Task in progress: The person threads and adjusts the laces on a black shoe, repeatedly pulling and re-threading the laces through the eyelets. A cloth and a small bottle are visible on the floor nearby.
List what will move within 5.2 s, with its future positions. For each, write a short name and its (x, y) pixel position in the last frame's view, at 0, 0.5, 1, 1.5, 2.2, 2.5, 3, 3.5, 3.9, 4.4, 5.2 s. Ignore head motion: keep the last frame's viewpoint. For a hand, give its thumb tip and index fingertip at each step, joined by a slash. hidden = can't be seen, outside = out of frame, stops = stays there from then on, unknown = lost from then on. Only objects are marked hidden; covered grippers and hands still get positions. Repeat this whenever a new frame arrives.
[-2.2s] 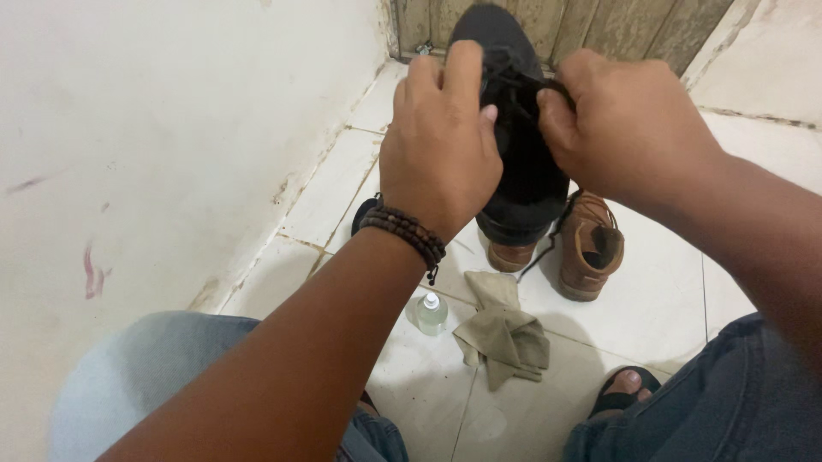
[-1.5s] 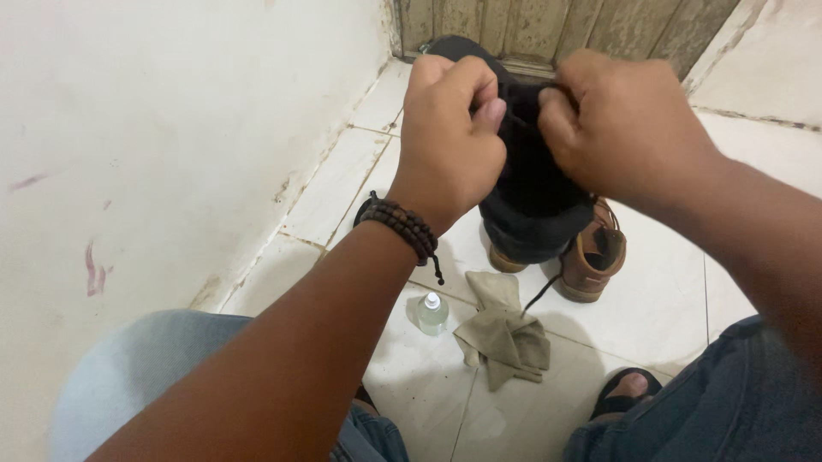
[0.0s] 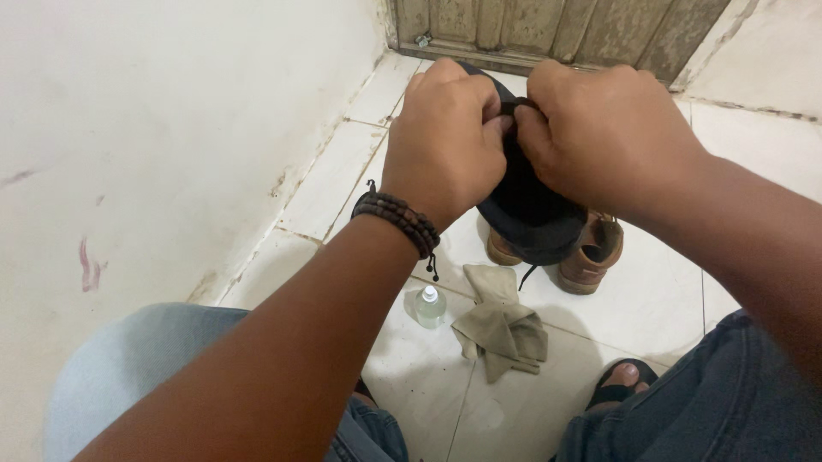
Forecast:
black shoe: (527, 173) (545, 155) (552, 142) (515, 192) (568, 146) (572, 155) (529, 196) (525, 189) (541, 150) (504, 155) (502, 153)
black shoelace: (506, 108) (510, 89) (480, 95) (502, 123) (480, 86) (473, 116) (513, 134) (527, 94) (499, 96) (501, 99) (569, 152)
left hand: (502, 125)/(488, 128) (498, 91)/(502, 110) (443, 97)/(452, 106) (496, 135)/(484, 139) (461, 57)/(456, 69) (417, 116)/(423, 115) (499, 149)/(489, 153) (517, 95)/(520, 106) (446, 112)/(433, 70) (475, 126)/(447, 125) (468, 164)/(457, 139)
right hand: (526, 112)/(553, 109) (565, 84)/(592, 85) (597, 70)/(617, 84) (523, 132)/(542, 133) (619, 92)/(636, 91) (607, 101)/(630, 99) (538, 144)/(559, 143) (538, 127)/(560, 125) (578, 98)/(598, 104) (528, 113)/(534, 131) (566, 103)/(555, 130)

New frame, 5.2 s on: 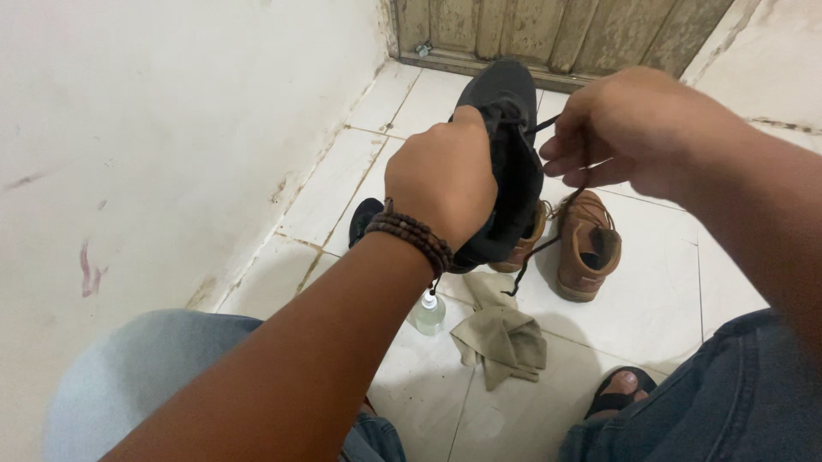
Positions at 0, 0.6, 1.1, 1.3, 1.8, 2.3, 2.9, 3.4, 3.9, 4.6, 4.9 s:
black shoe: (505, 160) (507, 165) (519, 179) (525, 188) (525, 191) (532, 192) (510, 183) (517, 186) (522, 200) (507, 185) (522, 205)
black shoelace: (572, 160) (518, 115) (523, 130) (528, 140) (540, 135) (530, 137) (531, 127) (564, 142) (579, 172) (581, 162) (563, 193)
left hand: (471, 171)/(461, 146) (486, 134)/(466, 147) (514, 140)/(488, 159) (512, 137)/(488, 159) (500, 131)/(478, 141) (517, 142)/(497, 142) (491, 127)/(468, 143) (502, 135)/(485, 152) (506, 146)/(491, 161) (486, 132)/(472, 147) (500, 155)/(488, 165)
right hand: (569, 113)/(557, 139) (567, 116)/(561, 102) (533, 147)/(542, 128) (531, 151)/(538, 149) (567, 148)/(568, 151) (527, 154)/(551, 144) (565, 134)/(557, 139) (556, 105)/(569, 115) (554, 150)/(553, 159) (569, 74)/(569, 79) (520, 160)/(532, 139)

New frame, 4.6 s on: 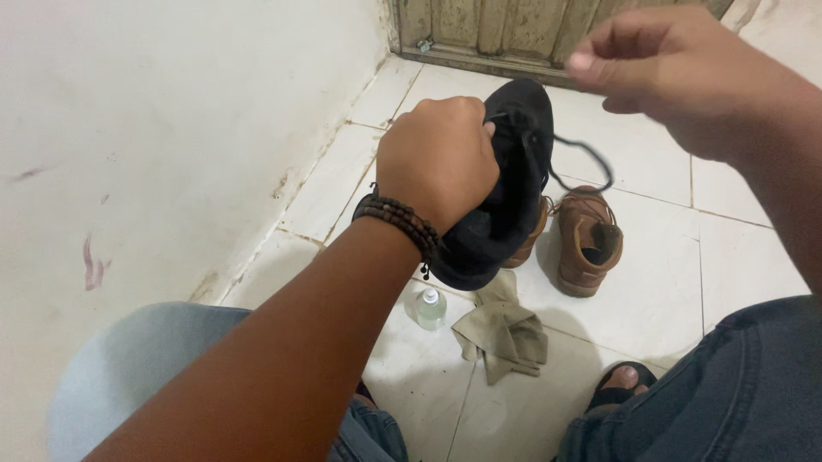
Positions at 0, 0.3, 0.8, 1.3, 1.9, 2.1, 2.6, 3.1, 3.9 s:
black shoe: (509, 180) (523, 200) (484, 156) (504, 183) (523, 209) (496, 184) (510, 186) (532, 197) (515, 188)
black shoelace: (584, 157) (566, 188) (576, 114) (584, 149) (560, 207) (567, 155) (607, 159) (570, 198) (629, 160)
left hand: (488, 126)/(474, 142) (502, 149)/(490, 160) (458, 97)/(442, 113) (481, 131)/(466, 149) (503, 151)/(491, 162) (471, 128)/(459, 144) (486, 134)/(473, 150) (514, 143)/(501, 159) (498, 135)/(478, 155)
right hand: (573, 67)/(572, 72) (522, 155)/(534, 134) (604, 110)/(617, 117) (587, 93)/(595, 82) (542, 157)/(547, 152) (577, 147)/(576, 139) (610, 149)/(609, 134) (528, 150)/(533, 135) (658, 71)/(675, 93)

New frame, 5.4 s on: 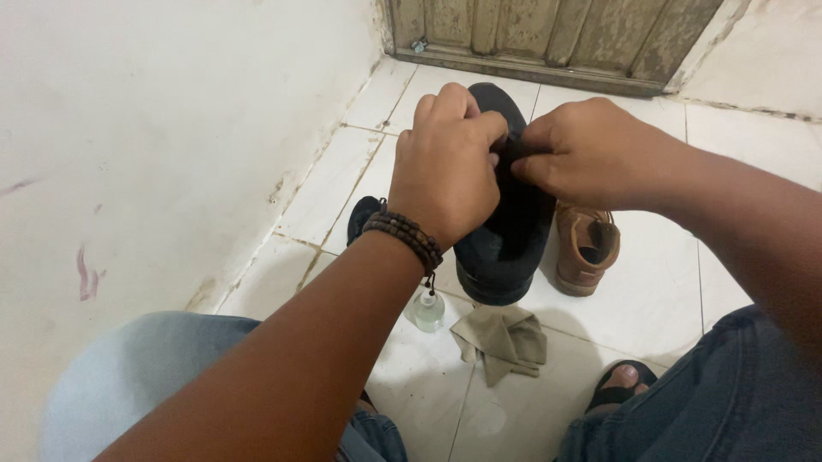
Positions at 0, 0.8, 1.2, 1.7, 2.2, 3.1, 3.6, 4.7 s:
black shoe: (507, 195) (536, 190) (532, 183) (527, 139) (528, 152) (537, 220) (548, 183) (540, 210)
black shoelace: (503, 144) (509, 123) (520, 122) (494, 46) (534, 57) (524, 150) (498, 96) (513, 137)
left hand: (489, 161)/(500, 150) (503, 114)/(488, 139) (505, 130)/(503, 135) (474, 18)/(483, 27) (515, 29)/(502, 44) (510, 168)/(505, 168) (476, 94)/(475, 96) (500, 140)/(509, 147)
right hand: (518, 169)/(527, 165) (551, 145)/(565, 148) (552, 139)/(565, 138) (557, 80)/(560, 74) (549, 89)/(562, 92) (534, 161)/(561, 177) (575, 137)/(592, 146) (559, 154)/(579, 163)

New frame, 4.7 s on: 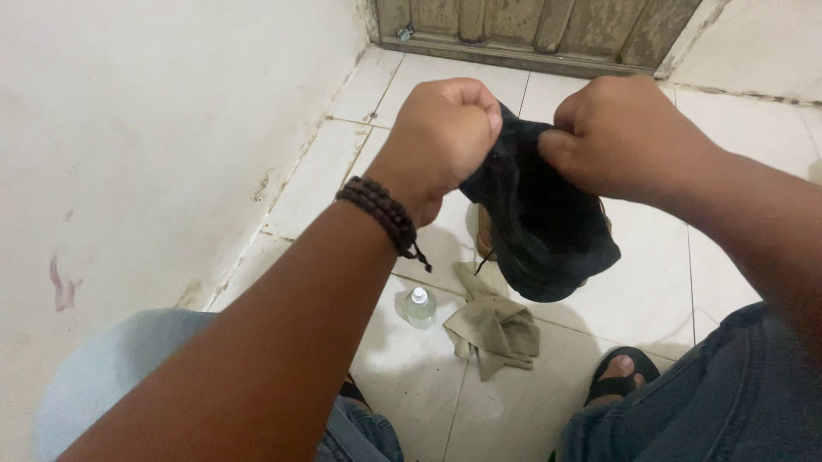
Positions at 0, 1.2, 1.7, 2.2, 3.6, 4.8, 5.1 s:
black shoe: (534, 199) (516, 192) (534, 166) (520, 171) (512, 181) (525, 180) (527, 184)
black shoelace: (503, 123) (512, 126) (456, 101) (456, 249) (521, 124) (526, 120) (518, 128)
left hand: (491, 127)/(500, 135) (487, 137)/(485, 140) (460, 62)/(460, 82) (515, 144)/(469, 140) (487, 115)/(463, 142) (523, 133)/(492, 165) (514, 144)/(496, 163)
right hand: (552, 140)/(572, 149) (521, 139)/(547, 151) (570, 120)/(587, 133) (549, 126)/(568, 145) (532, 142)/(541, 146) (525, 136)/(536, 139) (527, 148)/(535, 131)

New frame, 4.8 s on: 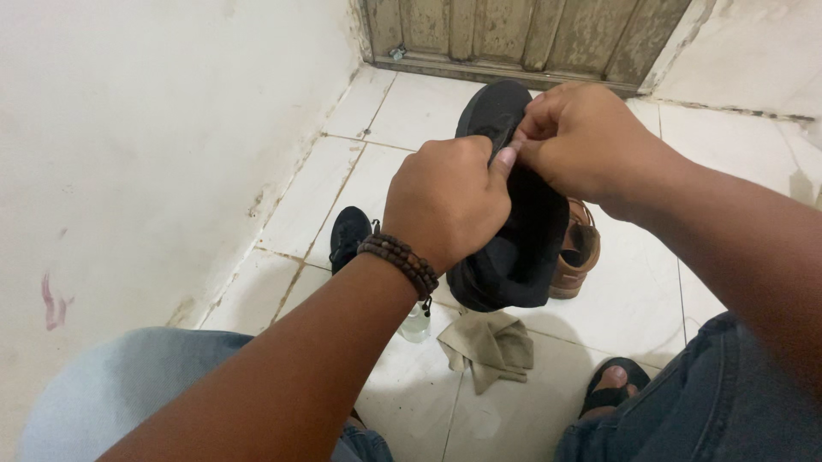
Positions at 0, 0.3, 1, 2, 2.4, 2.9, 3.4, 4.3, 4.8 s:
black shoe: (514, 199) (516, 203) (478, 200) (499, 208) (508, 218) (481, 206) (489, 214) (489, 209) (495, 204)
black shoelace: (514, 141) (506, 149) (495, 137) (496, 143) (504, 147) (506, 145) (546, 165) (561, 140) (537, 169)
left hand: (510, 155)/(482, 185) (502, 166)/(485, 183) (460, 145)/(444, 153) (491, 159)/(473, 169) (492, 164)/(484, 168) (468, 143)/(451, 151) (474, 149)/(464, 158) (473, 149)/(459, 158) (490, 148)/(467, 157)
right hand: (513, 157)/(523, 159) (515, 167)/(522, 151) (510, 163)/(508, 177) (497, 163)/(525, 150) (514, 157)/(521, 167) (525, 144)/(506, 142) (508, 131)/(510, 141) (546, 96)/(546, 105) (514, 155)/(521, 132)

